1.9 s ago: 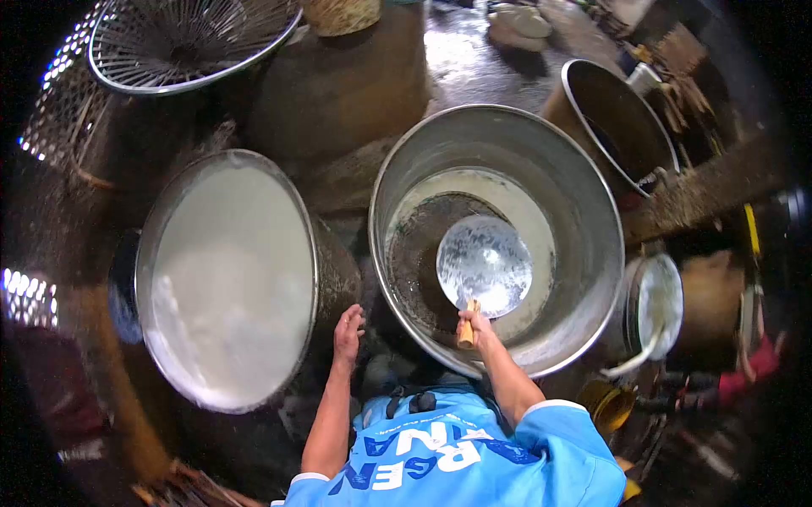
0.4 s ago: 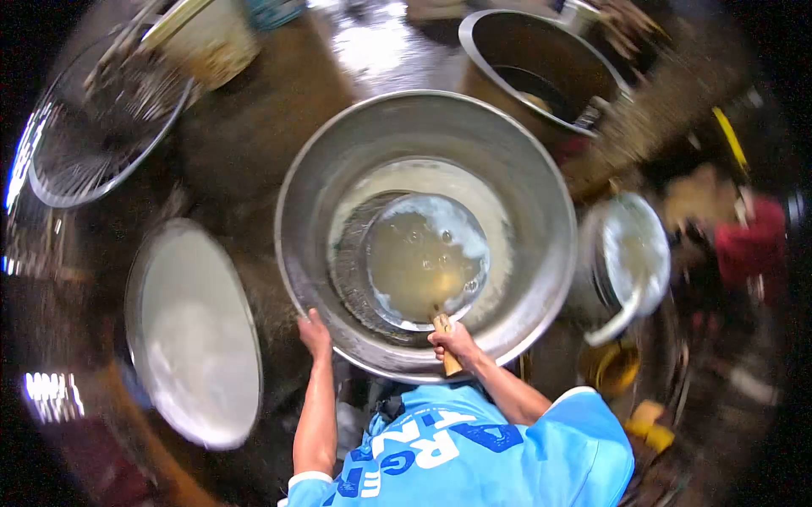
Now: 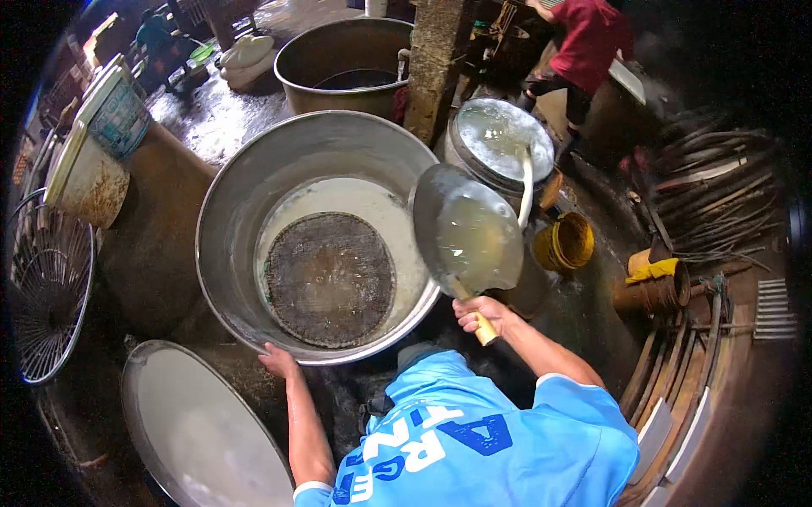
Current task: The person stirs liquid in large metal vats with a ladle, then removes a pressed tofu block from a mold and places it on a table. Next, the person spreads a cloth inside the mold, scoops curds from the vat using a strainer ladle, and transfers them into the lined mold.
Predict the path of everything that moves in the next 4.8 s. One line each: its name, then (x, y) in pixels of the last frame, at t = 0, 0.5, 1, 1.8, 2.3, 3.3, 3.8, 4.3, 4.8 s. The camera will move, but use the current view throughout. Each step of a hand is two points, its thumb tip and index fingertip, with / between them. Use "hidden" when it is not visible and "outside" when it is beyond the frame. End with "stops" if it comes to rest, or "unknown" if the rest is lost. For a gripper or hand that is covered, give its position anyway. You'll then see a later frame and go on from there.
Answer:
metal ladle with wooden handle: (466, 238) (373, 218) (319, 239) (306, 237) (471, 218) (330, 264) (301, 266) (452, 222) (265, 320)
left hand: (267, 343)/(263, 353) (265, 344)/(263, 353) (258, 335)/(261, 348) (261, 343)/(261, 351) (265, 345)/(263, 356) (257, 337)/(260, 347) (260, 343)/(260, 354) (283, 367)/(280, 367) (399, 495)/(399, 492)
right hand: (459, 304)/(464, 306) (398, 275)/(401, 273) (347, 218)/(349, 215) (330, 293)/(335, 291) (454, 285)/(457, 285) (358, 262)/(360, 262) (331, 309)/(334, 307) (449, 284)/(448, 284) (332, 309)/(326, 300)

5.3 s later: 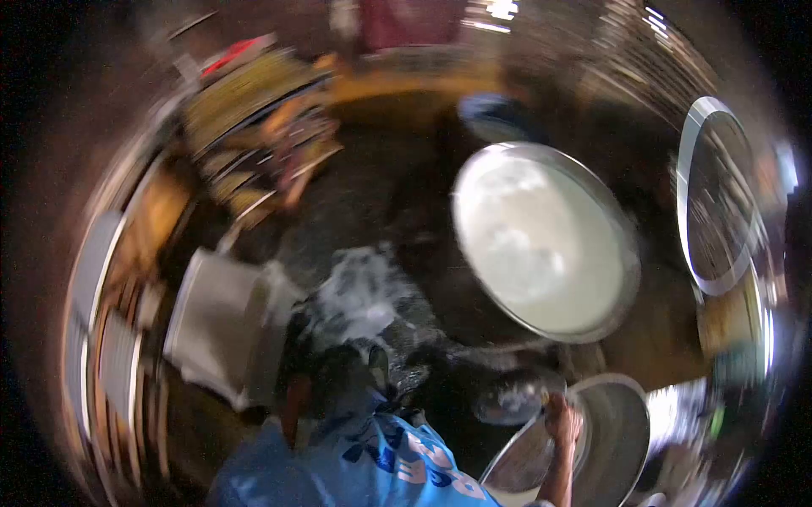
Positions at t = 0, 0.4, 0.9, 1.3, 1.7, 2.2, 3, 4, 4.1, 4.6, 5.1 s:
dark slatted bamboo tray: hidden (212, 391) (212, 391) (212, 391) (212, 391) (205, 394) (215, 336) (202, 321) (201, 325) (192, 348) (187, 335)
dark wooden tofu mold: (231, 330) (231, 330) (231, 330) (231, 330) (231, 330) (231, 330) (231, 330) (231, 330) (231, 330) (230, 330) (207, 336)
white straining cloth: (231, 327) (231, 327) (231, 327) (231, 327) (231, 327) (231, 327) (231, 327) (231, 327) (231, 327) (236, 364) (213, 353)
left hand: (307, 377)/(310, 378) (293, 378)/(296, 379) (260, 349)/(262, 351) (259, 399)/(258, 399) (342, 459)/(343, 455) (286, 473)/(292, 470) (216, 403)/(228, 408) (219, 356)/(209, 361) (214, 356)/(205, 361) (253, 394)/(256, 396) (245, 386)/(248, 388)
right hand: (556, 411)/(557, 399) (540, 410)/(543, 397) (389, 308)/(395, 305) (241, 269)/(236, 266) (183, 386)/(182, 386) (215, 421)/(214, 409) (247, 266)/(251, 260) (222, 292)/(214, 281) (224, 295)/(214, 285) (180, 369)/(180, 373) (145, 333)/(143, 336)

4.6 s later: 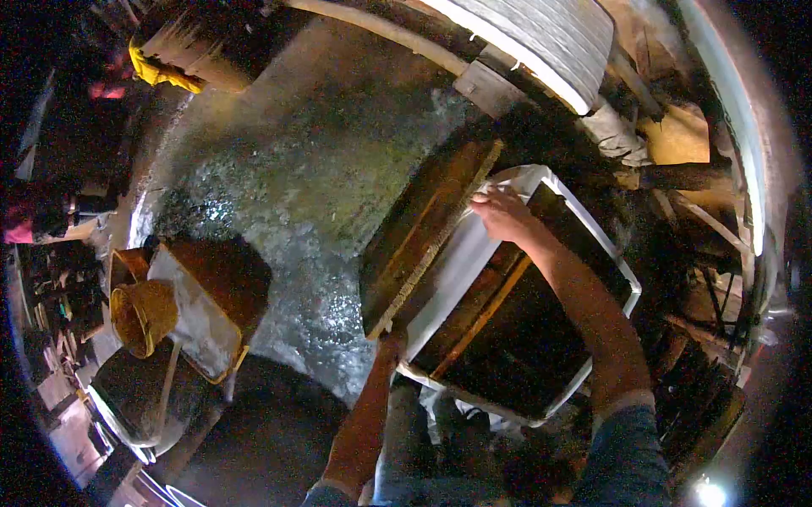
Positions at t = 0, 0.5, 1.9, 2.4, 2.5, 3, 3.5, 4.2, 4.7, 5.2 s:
dark slatted bamboo tray: (523, 311) (550, 315) (641, 414) hidden hidden hidden hidden hidden hidden hidden
dark wooden tofu mold: (514, 298) (526, 289) (625, 402) (537, 333) (524, 320) (512, 316) (527, 341) (540, 313) (530, 316) (582, 352)
white straining cloth: (457, 266) (493, 271) (632, 390) (483, 327) (470, 316) (447, 307) (419, 311) hidden hidden hidden
left hand: (400, 330)/(397, 321) (416, 404)/(411, 399) (628, 456)/(637, 417) (416, 384)/(409, 378) (398, 385)/(393, 381) (358, 369)/(352, 365) (411, 382)/(406, 369) (523, 189)/(510, 175) (485, 286)/(466, 278) (521, 339)/(504, 307)
right hand: (488, 216)/(479, 206) (598, 163)/(595, 151) (640, 462)/(662, 440) (467, 430)/(478, 398) (454, 418)/(459, 386) (531, 402)/(544, 387) (469, 445)/(465, 439) (569, 383)/(571, 374) (570, 378)/(570, 364) (610, 413)/(606, 398)

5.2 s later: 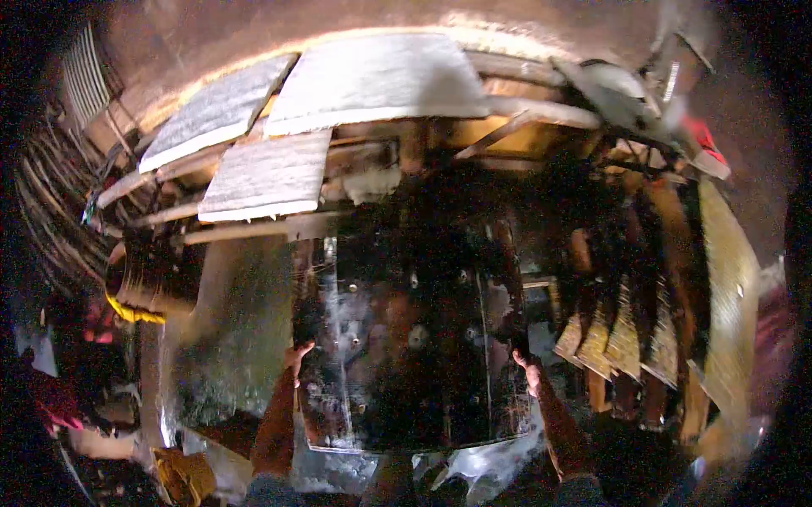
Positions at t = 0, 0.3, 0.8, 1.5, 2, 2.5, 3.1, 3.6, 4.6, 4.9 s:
dark wooden tofu mold: (412, 336) (532, 396) hidden (765, 337) (771, 329) hidden hidden hidden hidden hidden
white straining cloth: hidden hidden (401, 351) (401, 351) (401, 351) (373, 347) (371, 345) (494, 299) (564, 279) (564, 279)
white pressed tofu slab with grid marks: hidden hidden hidden hidden hidden hidden hidden (353, 362) (394, 329) (393, 330)
left hand: (310, 348)/(311, 341) (323, 430)/(343, 419) unknown
right hand: (523, 360)/(517, 351) (648, 448)/(648, 425) unknown

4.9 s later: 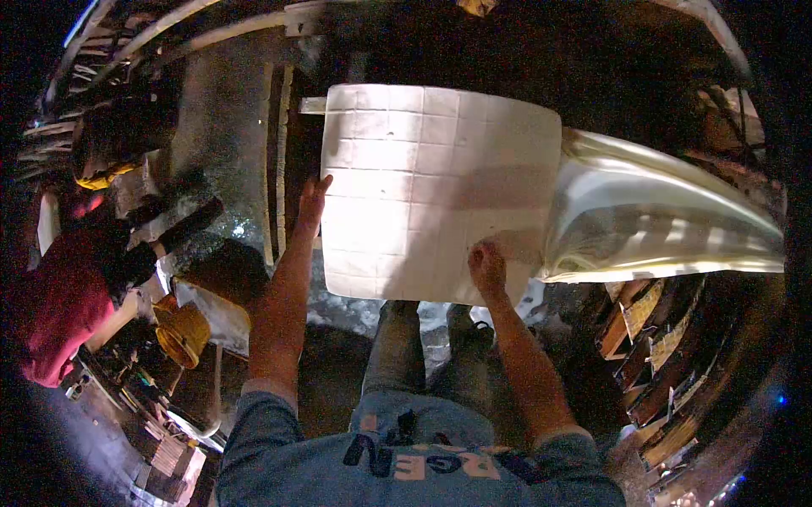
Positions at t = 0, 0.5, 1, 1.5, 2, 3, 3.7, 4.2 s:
right hand: (474, 254)/(477, 251) (469, 250)/(474, 247) (475, 275)/(480, 272) (465, 252)/(470, 250) (506, 317)/(512, 309) (490, 243)/(493, 240) (468, 255)/(472, 253) (525, 339)/(534, 335)

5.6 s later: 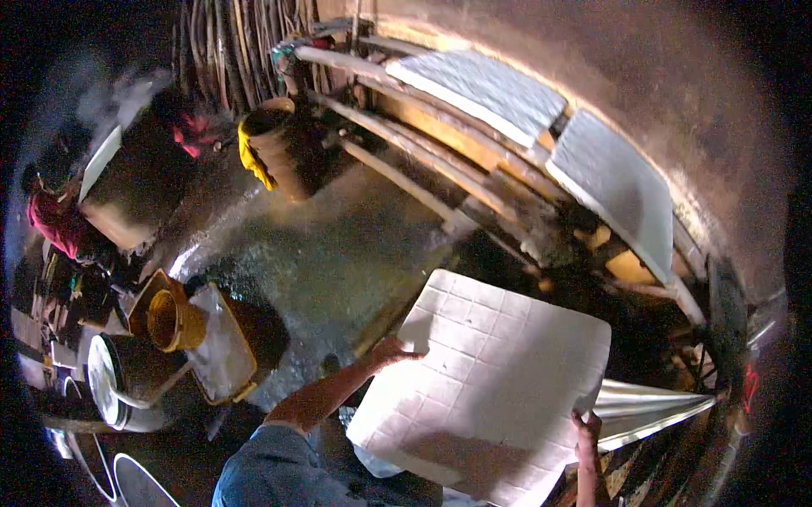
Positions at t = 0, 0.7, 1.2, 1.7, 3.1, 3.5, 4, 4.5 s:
white pressed tofu slab with grid marks: (485, 387) (265, 187) (313, 74) (364, 49) (378, 47) (378, 47) hidden hidden
left hand: (424, 359)/(414, 346) (209, 161)/(214, 162) (269, 51)/(273, 60) (339, 32)/(342, 40) (379, 23)/(378, 14) (346, 149)/(362, 151) (257, 415)/(265, 423) (428, 427)/(438, 425)
right hand: (571, 414)/(578, 407) (370, 163)/(391, 154) (401, 50)/(416, 51) (421, 38)/(422, 46) (360, 80)/(372, 82) (272, 221)/(286, 235) (237, 422)/(243, 426) (449, 492)/(458, 493)

